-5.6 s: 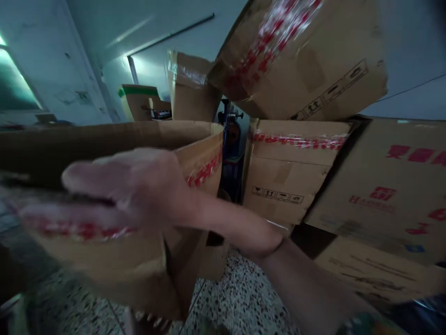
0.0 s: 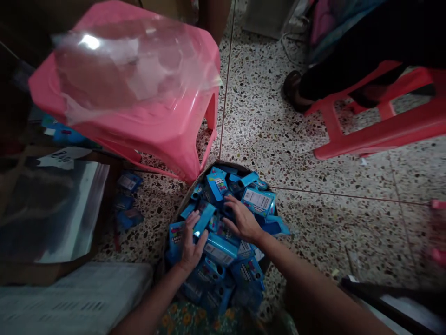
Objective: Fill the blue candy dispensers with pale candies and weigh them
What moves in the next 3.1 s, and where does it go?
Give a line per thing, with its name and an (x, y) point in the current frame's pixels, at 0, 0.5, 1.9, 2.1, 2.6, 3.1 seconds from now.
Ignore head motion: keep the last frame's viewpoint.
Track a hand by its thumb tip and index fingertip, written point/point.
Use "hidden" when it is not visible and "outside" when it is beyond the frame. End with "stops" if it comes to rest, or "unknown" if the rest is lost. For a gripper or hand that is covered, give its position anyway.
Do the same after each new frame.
small blue candy box: (129, 182) (129, 182) (129, 182) (129, 182) (153, 202) (191, 231)
small blue candy box: (129, 219) (129, 219) (125, 198) (166, 225) hidden hidden
left hand: (203, 231)/(198, 216) (235, 271)/(243, 256) (138, 206)/(118, 194) (164, 234)/(161, 203) unknown
right hand: (223, 219)/(221, 205) (256, 209)/(264, 198) (231, 228)/(241, 210) (221, 252)/(234, 221) (209, 250)/(201, 242) (278, 258)/(289, 245)

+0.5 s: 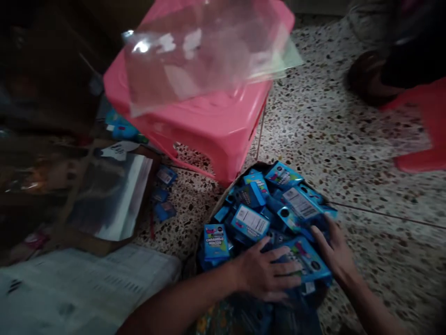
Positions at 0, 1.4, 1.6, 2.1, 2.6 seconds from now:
small blue candy box: (166, 175) (166, 175) (166, 175) (188, 197) (228, 238)
small blue candy box: (164, 211) (164, 191) (205, 226) hidden hidden
left hand: (288, 303)/(299, 287) (174, 199)/(158, 186) (204, 236)/(200, 202) unknown
right hand: (315, 228)/(325, 215) (279, 245)/(294, 226) (271, 274)/(291, 240) (250, 265)/(241, 254) (355, 306)/(375, 292)

